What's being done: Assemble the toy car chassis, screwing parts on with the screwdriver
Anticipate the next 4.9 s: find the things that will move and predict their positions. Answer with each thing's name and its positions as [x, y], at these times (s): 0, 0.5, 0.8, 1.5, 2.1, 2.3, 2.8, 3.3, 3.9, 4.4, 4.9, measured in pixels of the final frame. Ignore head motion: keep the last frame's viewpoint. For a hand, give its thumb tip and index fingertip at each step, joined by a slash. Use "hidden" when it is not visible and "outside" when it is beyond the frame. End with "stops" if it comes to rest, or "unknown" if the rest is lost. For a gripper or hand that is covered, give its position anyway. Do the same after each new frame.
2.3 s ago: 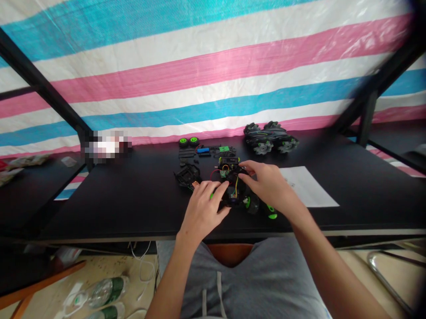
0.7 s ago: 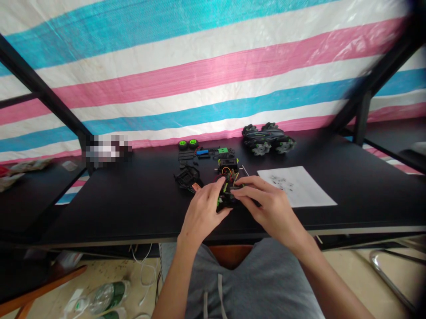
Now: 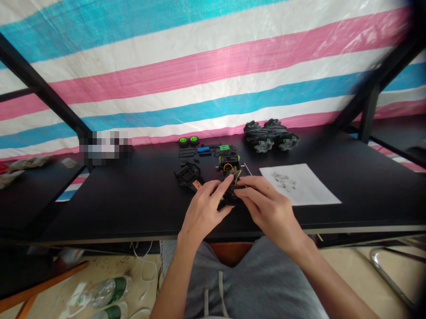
left hand: [227, 204]/[233, 177] [227, 205]/[230, 176] [227, 203]/[231, 179] [229, 202]/[234, 186] [229, 200]/[231, 182] [230, 200]/[231, 181] [225, 207]/[234, 193] [226, 208]/[241, 204] [225, 208]/[236, 199] [227, 208]/[232, 198] [229, 209]/[236, 197]
right hand: [245, 193]/[234, 195] [242, 190]/[234, 182] [243, 199]/[234, 194] [242, 204]/[233, 196] [246, 198]/[247, 180] [252, 198]/[251, 185] [252, 211]/[247, 200] [252, 215]/[250, 201] [247, 218]/[241, 199] [248, 217]/[235, 203] [245, 209]/[232, 197]

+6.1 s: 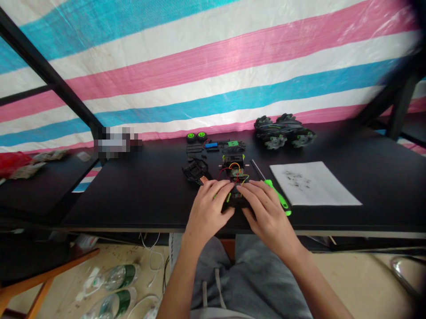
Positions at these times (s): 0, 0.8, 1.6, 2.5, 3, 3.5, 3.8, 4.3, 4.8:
green and black screwdriver: [272, 187] [272, 187] [272, 187] [272, 187] [272, 187] [273, 188] [273, 186] [297, 181] [394, 160]
black and green toy car chassis with wires: [235, 179] [236, 180] [235, 179] [231, 180] [232, 181] [235, 179] [235, 178] [237, 175] [251, 155]
left hand: [228, 203]/[238, 186] [236, 208]/[239, 187] [236, 207]/[240, 188] [237, 208]/[236, 187] [242, 209]/[236, 187] [239, 204]/[235, 186] [238, 204]/[235, 185] [235, 201]/[235, 183] [284, 187]/[269, 166]
right hand: [247, 205]/[235, 188] [250, 208]/[242, 191] [254, 208]/[237, 192] [263, 183]/[257, 176] [275, 195]/[270, 188] [277, 200]/[270, 188] [276, 198]/[270, 186] [321, 179]/[313, 181] [420, 146]/[422, 140]

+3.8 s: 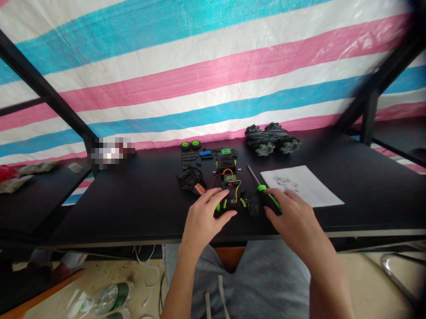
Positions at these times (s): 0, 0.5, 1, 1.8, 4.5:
green and black screwdriver: [265, 192] [286, 187] [365, 165] [360, 163] [295, 196]
left hand: [233, 211]/[230, 192] [231, 208]/[229, 190] [276, 192]/[260, 172] [282, 211]/[279, 175] [228, 194]/[230, 195]
right hand: [269, 203]/[263, 192] [307, 184]/[301, 186] [384, 153]/[386, 147] [359, 143]/[348, 142] [374, 185]/[332, 182]

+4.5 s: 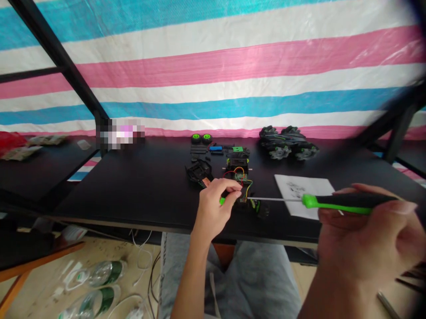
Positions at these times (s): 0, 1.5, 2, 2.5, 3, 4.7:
green and black screwdriver: [323, 202] [311, 195] [304, 193] [303, 193] [305, 194] hidden
left hand: [238, 191]/[241, 192] [241, 199]/[237, 196] [238, 196]/[236, 194] [238, 196]/[234, 192] [238, 196]/[236, 193] [228, 204]/[231, 194]
right hand: [418, 202]/[359, 193] [386, 187]/[336, 183] [369, 184]/[328, 183] [363, 184]/[326, 181] [364, 187]/[331, 185] unknown

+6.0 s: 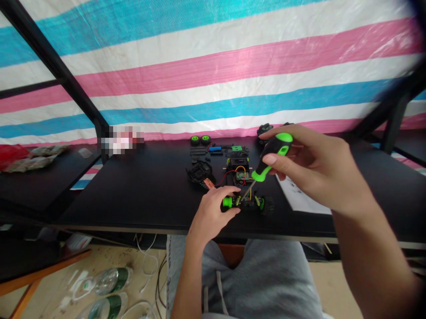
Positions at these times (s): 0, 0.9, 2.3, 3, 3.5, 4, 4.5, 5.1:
green and black screwdriver: [263, 168] [260, 174] [260, 174] [262, 169] [259, 169] [261, 170] [259, 170] [258, 176]
left hand: [238, 211]/[242, 191] [238, 211]/[236, 201] [239, 214]/[233, 204] [236, 210]/[234, 201] [236, 210]/[235, 198] [235, 210]/[235, 199] stops
right hand: [258, 159]/[260, 143] [268, 160]/[254, 143] [267, 153]/[259, 145] [274, 153]/[265, 134] [272, 150]/[257, 136] [270, 153]/[262, 137] [275, 146]/[268, 140] [274, 163]/[261, 147]

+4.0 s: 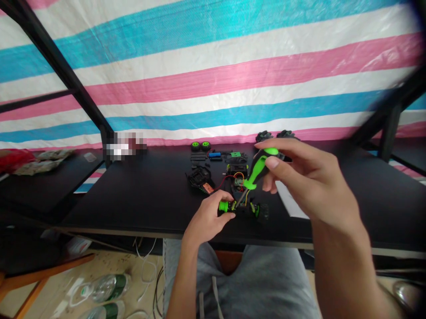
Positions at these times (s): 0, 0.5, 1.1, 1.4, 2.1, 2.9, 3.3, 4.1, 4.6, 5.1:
left hand: [234, 215]/[233, 204] [234, 217]/[233, 207] [234, 217]/[233, 207] [234, 217]/[232, 207] [234, 217]/[233, 207] [233, 214]/[234, 204] [232, 216]/[234, 201] [242, 207]/[230, 200] [243, 210]/[234, 189] [244, 208]/[241, 192]
right hand: [262, 161]/[255, 146] [266, 154]/[261, 149] [265, 171]/[253, 156] [269, 169]/[265, 156] [267, 166]/[260, 155] [272, 164]/[262, 153] [272, 159]/[267, 148] [272, 160]/[267, 146] [272, 160]/[265, 144] [273, 160]/[262, 148]

